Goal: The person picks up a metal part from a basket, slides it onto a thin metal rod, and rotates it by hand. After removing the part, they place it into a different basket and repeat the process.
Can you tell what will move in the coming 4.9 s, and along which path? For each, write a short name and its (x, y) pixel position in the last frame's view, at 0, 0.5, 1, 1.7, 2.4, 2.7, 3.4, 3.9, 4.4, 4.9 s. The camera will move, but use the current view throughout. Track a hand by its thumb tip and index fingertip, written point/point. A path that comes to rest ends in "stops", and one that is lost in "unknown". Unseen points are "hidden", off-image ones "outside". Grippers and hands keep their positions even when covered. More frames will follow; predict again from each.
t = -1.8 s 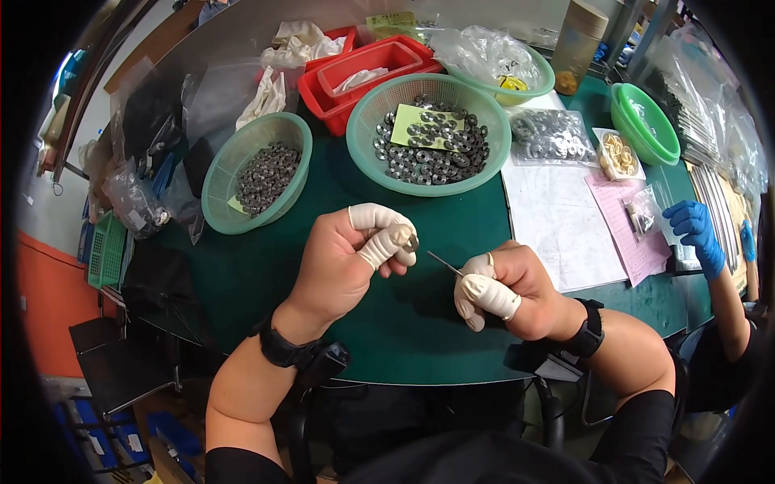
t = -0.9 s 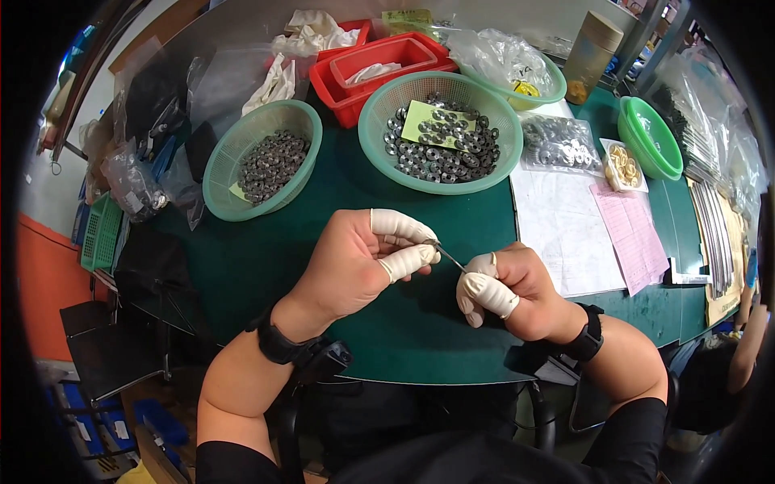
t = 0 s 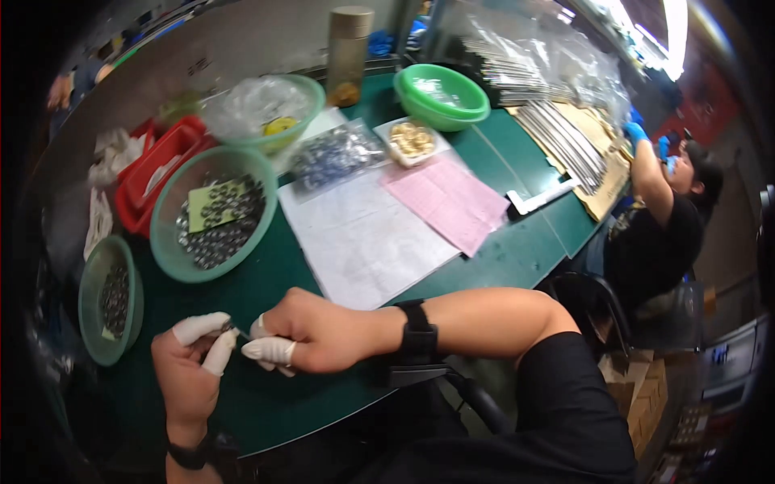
thin metal rod: (242, 334) (250, 343) (251, 333) hidden hidden (248, 320) (256, 316) (256, 318) (259, 333) (254, 322)
small round metal part: hidden hidden hidden hidden hidden (199, 290) (252, 307) (250, 311) (256, 319) (240, 318)
left hand: (234, 336)/(230, 323) (225, 332)/(226, 323) (120, 287)/(117, 274) (250, 233)/(240, 215) (193, 228)/(198, 210) (194, 292)/(193, 271) (246, 317)/(247, 294) (253, 321)/(253, 297) (253, 327)/(254, 307) (242, 326)/(243, 308)
right hand: (251, 346)/(281, 363) (257, 368)/(287, 376) (261, 348)/(290, 368) (259, 346)/(289, 368) (250, 347)/(281, 368) (255, 338)/(284, 362) (272, 334)/(290, 357) (273, 338)/(292, 358) (265, 344)/(290, 360) (254, 343)/(286, 356)

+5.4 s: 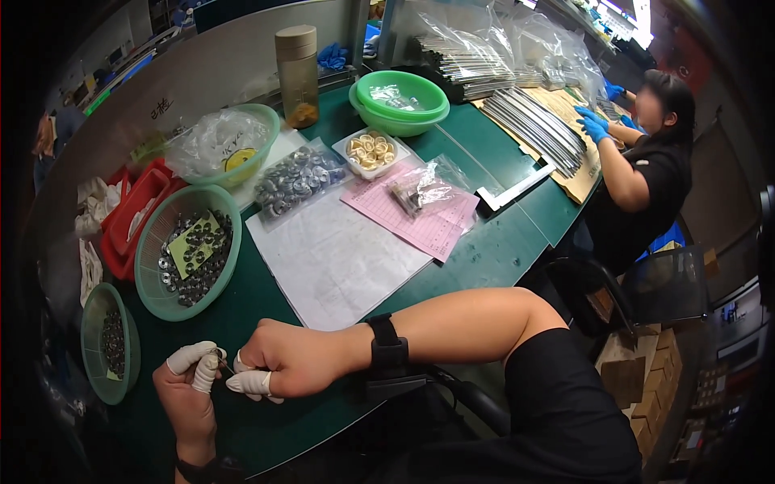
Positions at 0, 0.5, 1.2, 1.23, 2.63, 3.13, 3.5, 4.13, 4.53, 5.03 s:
small round metal part: (222, 361) (229, 346) (229, 348) (229, 348) (227, 345) (226, 346) (226, 347) (230, 355) (239, 352) (235, 359)
right hand: (232, 388)/(268, 396) (248, 393)/(280, 396) (245, 380)/(278, 387) (245, 380)/(278, 386) (251, 393)/(281, 395) (245, 378)/(276, 388) (245, 373)/(276, 386) (242, 383)/(270, 388) (249, 386)/(278, 393) (246, 388)/(273, 394)

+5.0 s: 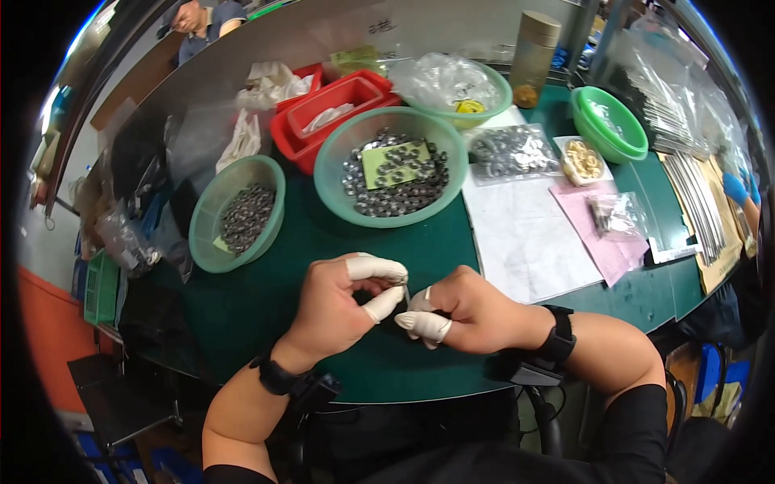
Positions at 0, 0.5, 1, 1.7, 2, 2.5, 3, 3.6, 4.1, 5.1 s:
thin metal rod: (407, 299) (412, 298) (405, 299) hidden hidden hidden hidden hidden hidden (420, 285)
left hand: (396, 292)/(406, 277) (397, 296)/(407, 284) (390, 292)/(395, 283) (286, 225)/(288, 209) (232, 217)/(231, 206) (396, 215)/(413, 199) (390, 212)/(413, 182) (372, 191)/(380, 179) (340, 240)/(343, 225) (400, 271)/(407, 253)
right hand: (410, 318)/(427, 335) (410, 321)/(426, 334) (401, 324)/(425, 339) (404, 321)/(424, 340) (400, 323)/(417, 339) (402, 325)/(419, 342) (401, 319)/(414, 339) (394, 320)/(412, 342) (406, 293)/(416, 320) (432, 304)/(434, 329)

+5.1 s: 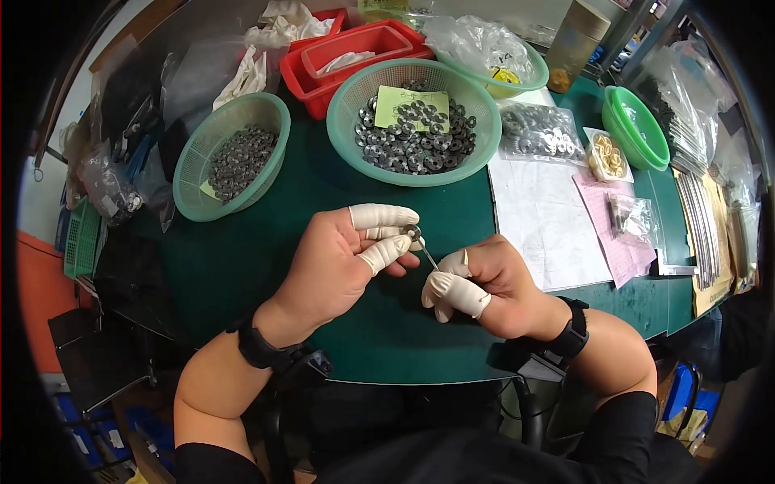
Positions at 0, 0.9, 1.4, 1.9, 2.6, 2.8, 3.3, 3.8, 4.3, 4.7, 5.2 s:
thin metal rod: (430, 258) (431, 259) (411, 266) (416, 263) (423, 259) (425, 261) (406, 272) (410, 263) (408, 265) (410, 268) (423, 268)
small round metal part: (413, 232) (414, 241) (396, 250) (375, 242) (409, 242) (410, 243) (391, 255) (383, 246) (376, 246) (380, 244) (409, 250)
left hand: (407, 239)/(416, 219) (407, 253)/(419, 226) (388, 252)/(398, 236) (374, 252)/(386, 232) (401, 253)/(410, 231) (403, 254)/(414, 235) (384, 262)/(394, 250) (379, 252)/(384, 241) (374, 238)/(372, 231) (371, 250)/(379, 232) (400, 255)/(409, 237)
right hand: (441, 281)/(439, 309) (436, 284)/(440, 309) (415, 285)/(434, 304) (405, 288)/(422, 312) (426, 287)/(442, 316) (431, 284)/(444, 314) (406, 292)/(436, 303) (406, 284)/(422, 302) (405, 284)/(421, 314) (405, 294)/(419, 315) (426, 292)/(443, 318)

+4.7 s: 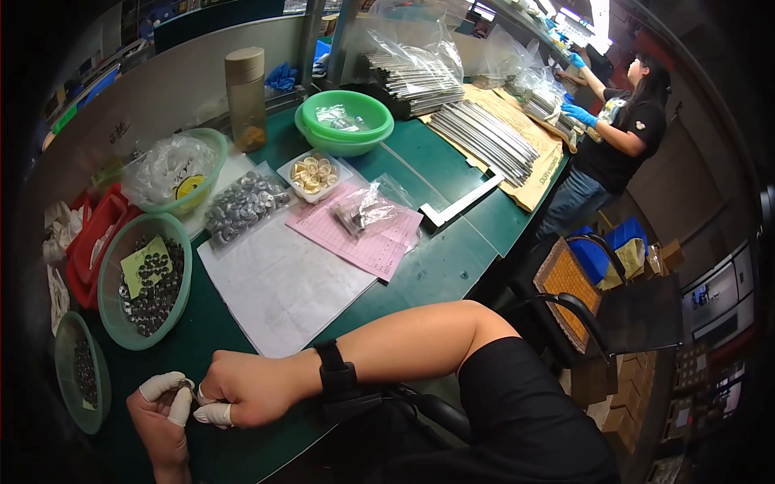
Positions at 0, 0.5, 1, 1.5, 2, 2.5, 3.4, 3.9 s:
left hand: (185, 392)/(179, 377) (197, 387)/(193, 370) (199, 388)/(197, 374) (197, 397)/(195, 384) (193, 394)/(192, 383) (70, 362)/(61, 347) (161, 320)/(170, 291) (145, 294)/(146, 280)
right hand: (203, 417)/(232, 423) (213, 409)/(245, 416) (213, 406)/(245, 414) (205, 413)/(236, 405) (213, 428)/(246, 421) (212, 412)/(245, 417) stops

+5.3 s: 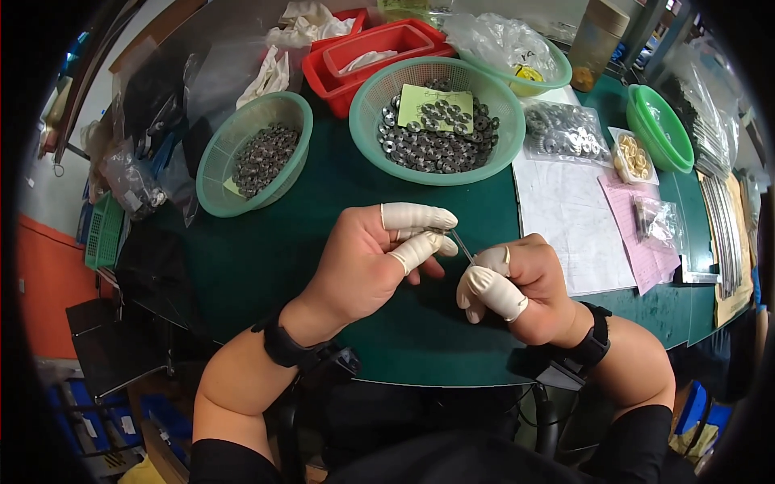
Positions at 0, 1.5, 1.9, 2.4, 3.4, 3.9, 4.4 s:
thin metal rod: (463, 247) (432, 260) (437, 247) (449, 259) (453, 252) (454, 254) (445, 272)
small round metal part: (446, 231) (412, 236) (409, 227) (444, 238) (440, 234) (448, 234) (441, 224)
left hand: (434, 242)/(451, 220) (409, 242)/(422, 225) (405, 230)/(417, 208) (432, 241)/(441, 224) (435, 244)/(445, 225) (438, 247)/(450, 231) (438, 236)/(446, 223)
right hand: (477, 273)/(477, 306) (434, 280)/(453, 300) (437, 263)/(442, 297) (452, 281)/(465, 313) (459, 277)/(467, 307) (457, 277)/(468, 309) (452, 294)/(466, 319)

